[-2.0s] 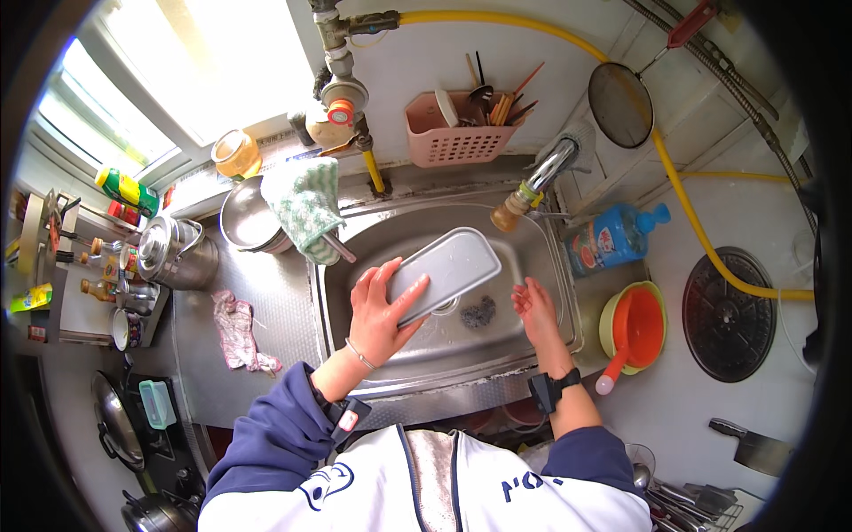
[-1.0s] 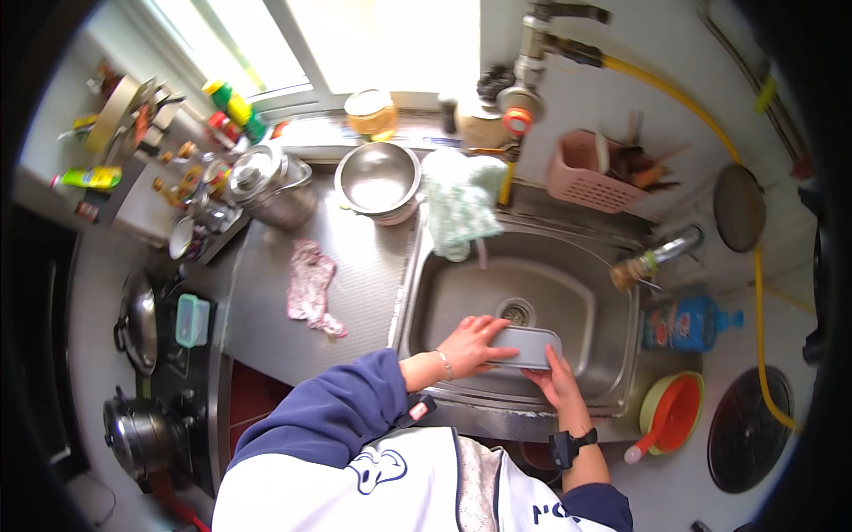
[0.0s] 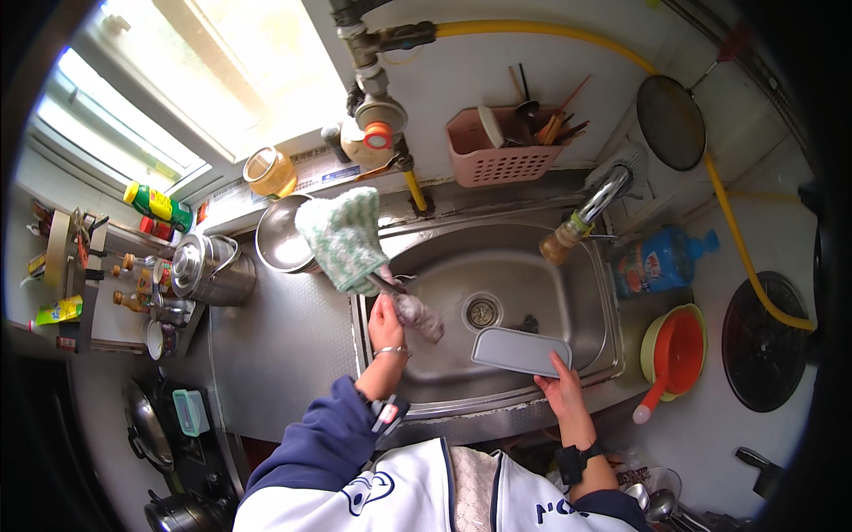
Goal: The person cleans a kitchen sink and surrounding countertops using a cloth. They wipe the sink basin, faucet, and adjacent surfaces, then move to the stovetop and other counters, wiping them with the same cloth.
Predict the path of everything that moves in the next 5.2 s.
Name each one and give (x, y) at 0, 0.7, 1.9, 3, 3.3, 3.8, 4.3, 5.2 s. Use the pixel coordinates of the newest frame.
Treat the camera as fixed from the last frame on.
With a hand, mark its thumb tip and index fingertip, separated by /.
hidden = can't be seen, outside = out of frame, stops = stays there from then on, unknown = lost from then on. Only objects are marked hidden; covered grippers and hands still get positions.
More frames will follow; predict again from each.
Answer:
gray plastic drip tray: (520, 352) (537, 363) (550, 370) (563, 374) (561, 377) (573, 386) (584, 430) (531, 340)
pink and white cleaning cloth: (413, 310) (414, 225) (465, 214) (475, 204) (497, 225) (580, 284) (600, 254) (432, 386)
left hand: (383, 295)/(388, 288) (426, 240)/(428, 224) (468, 219)/(462, 201) (461, 230)/(463, 209) (513, 209)/(510, 198) (568, 266)/(564, 257) (592, 283)/(600, 268) (422, 389)/(426, 384)
right hand: (555, 354)/(549, 350) (568, 369)/(561, 364) (578, 381)/(572, 374) (580, 390)/(576, 380) (576, 393)/(573, 383) (583, 404)/(582, 393) (591, 449)/(594, 439) (539, 370)/(544, 349)

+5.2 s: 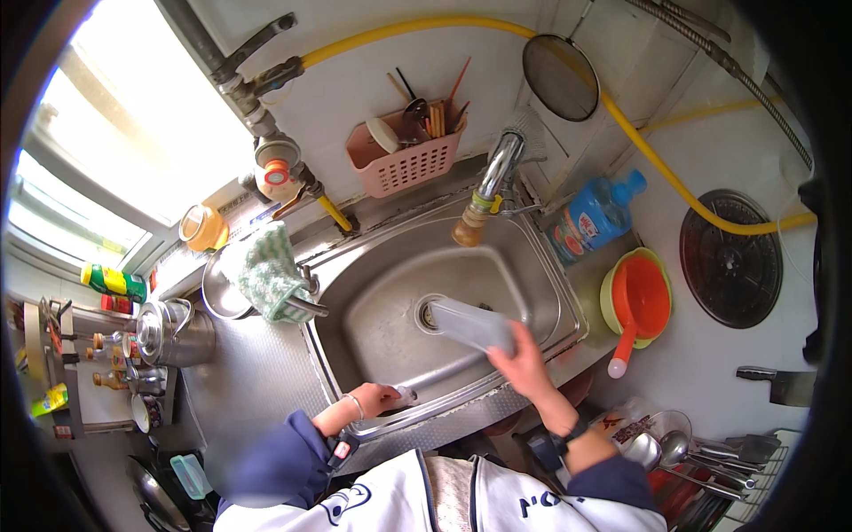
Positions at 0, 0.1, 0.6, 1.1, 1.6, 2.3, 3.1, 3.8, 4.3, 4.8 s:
gray plastic drip tray: (473, 326) (422, 291) (406, 219) (404, 205) (403, 204) (360, 276) (284, 404) stops
pink and white cleaning cloth: (402, 395) (396, 392) (393, 394) (397, 385) (401, 324) (391, 366) (421, 310) (443, 304) (426, 281) (451, 282)
left hand: (396, 401)/(399, 395) (389, 392)/(392, 386) (382, 398)/(384, 391) (386, 386)/(387, 379) (397, 335)/(391, 318) (388, 376)/(387, 370) (427, 308)/(430, 294) (437, 292)/(430, 282) (403, 272)/(410, 279) (439, 271)/(445, 269)
right hand: (496, 353)/(494, 332) (452, 332)/(437, 324) (460, 222)/(439, 210) (428, 237)/(418, 216) (408, 328)/(401, 327) (402, 279)/(397, 276) (524, 216)/(524, 198) (451, 287)/(454, 275) (450, 269)/(447, 256) (455, 275)/(461, 270)

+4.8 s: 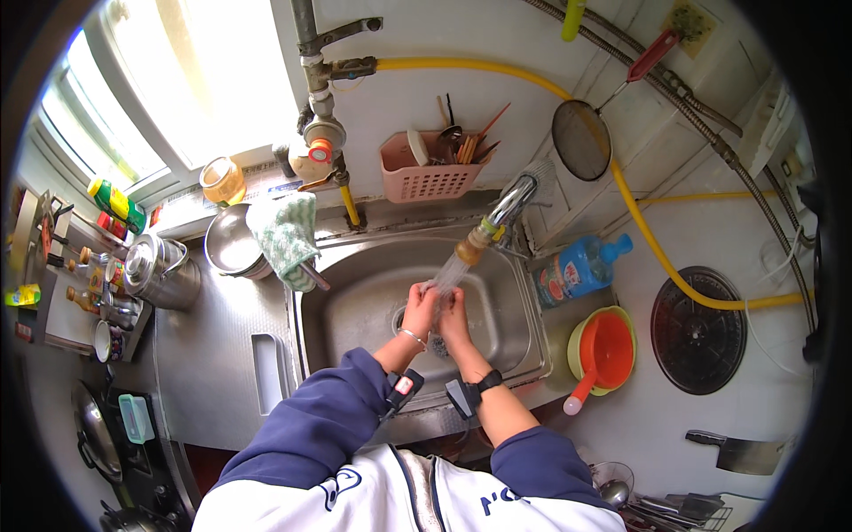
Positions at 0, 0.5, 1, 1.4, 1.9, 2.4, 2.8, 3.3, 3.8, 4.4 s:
pink and white cleaning cloth: (437, 297) (429, 315) (434, 296) (431, 295) (414, 307) (410, 322) (411, 321) (411, 328) (425, 332) (418, 337)
left hand: (429, 284)/(433, 284) (409, 293)/(410, 291) (434, 315)/(444, 287) (430, 307)/(435, 290) (408, 300)/(410, 287) (396, 347)/(410, 299) (406, 335)/(408, 318) (419, 347)/(413, 346) (411, 334)/(418, 316) (390, 337)/(392, 322)
right hand: (442, 291)/(448, 288) (450, 303)/(456, 303) (451, 281)/(435, 277) (511, 263)/(510, 262) (408, 336)/(411, 298) (402, 334)/(398, 333) (405, 342)/(408, 334) (412, 330)/(414, 329) (425, 346)/(430, 326) (423, 330)/(420, 317)

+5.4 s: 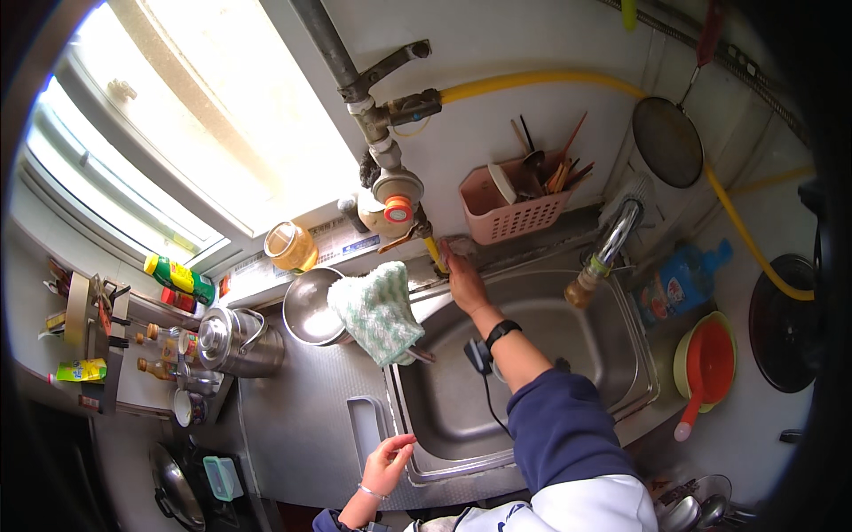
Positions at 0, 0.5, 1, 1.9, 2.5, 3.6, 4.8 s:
pink and white cleaning cloth: (458, 249) (462, 248) (454, 235) (451, 224) (451, 224) (401, 267) (389, 265)
left hand: (410, 448)/(412, 438) (407, 451)/(409, 442) (411, 453)/(414, 444) (410, 452)/(412, 441) (403, 456)/(404, 446) (387, 468)/(388, 458) (376, 461)/(377, 454)
right hand: (449, 260)/(440, 232) (448, 257)/(442, 228) (441, 228)/(445, 224) (445, 207)/(440, 219) (439, 244)/(436, 221) (396, 278)/(383, 266) (385, 270)/(374, 251)

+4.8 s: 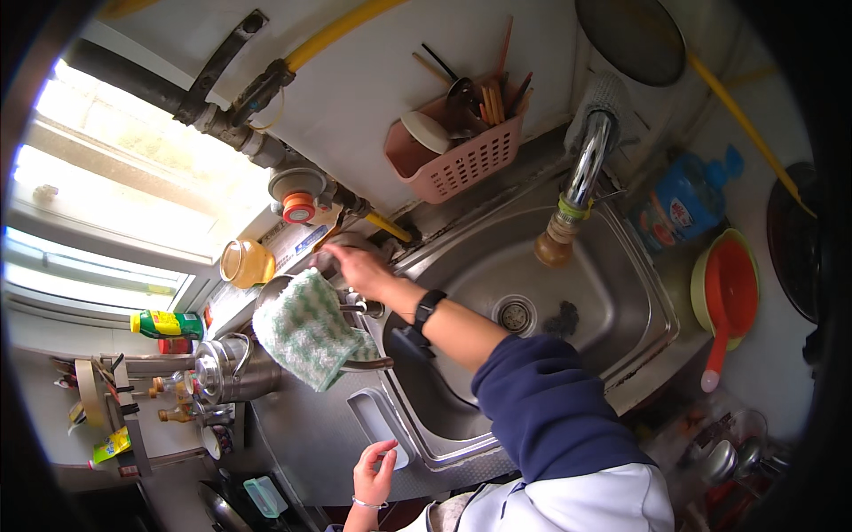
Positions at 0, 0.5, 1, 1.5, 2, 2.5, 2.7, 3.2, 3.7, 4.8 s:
pink and white cleaning cloth: (349, 250) (341, 257) (403, 207) (415, 212) (416, 206) (412, 202) (416, 203) (427, 206) (393, 202) (377, 126)
left hand: (389, 455)/(390, 447) (387, 463)/(387, 455) (390, 465)/(390, 458) (386, 478)/(384, 469) (384, 488)/(381, 478) (386, 483)/(384, 473) (385, 486)/(384, 476) (386, 488)/(386, 480) (386, 480)/(385, 472) (380, 476)/(379, 466)
right hand: (346, 257)/(329, 240) (343, 263)/(330, 247) (407, 218)/(397, 200) (419, 220)/(410, 200) (410, 224)/(401, 205) (404, 214)/(416, 182) (412, 223)/(413, 192) (425, 224)/(419, 200) (400, 228)/(388, 202) (375, 154)/(372, 122)

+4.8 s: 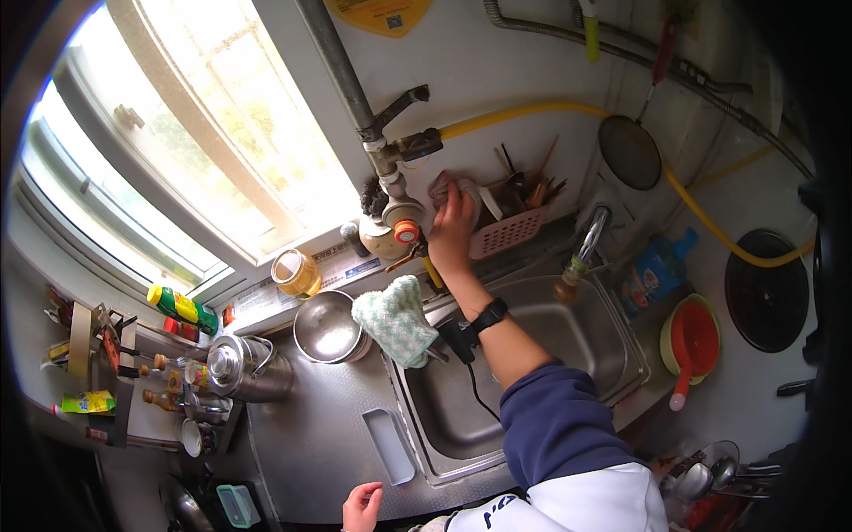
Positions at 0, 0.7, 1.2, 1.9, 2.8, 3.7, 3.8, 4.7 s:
pink and white cleaning cloth: (450, 190) (435, 172) (444, 180) (436, 226) (446, 237) (453, 262) stops
left hand: (379, 491)/(378, 483) (384, 491)/(382, 482) (386, 489)/(384, 481) (397, 489)/(396, 482) (399, 490)/(397, 483) (404, 502)/(402, 495) (404, 502)/(403, 496) (396, 509)/(394, 502)
right hand: (443, 211)/(448, 186) (440, 180)/(433, 158) (445, 182)/(443, 167) (438, 234)/(447, 219) (427, 239)/(425, 223) (448, 259)/(451, 255) (451, 251)/(454, 251) (456, 243)/(457, 244)

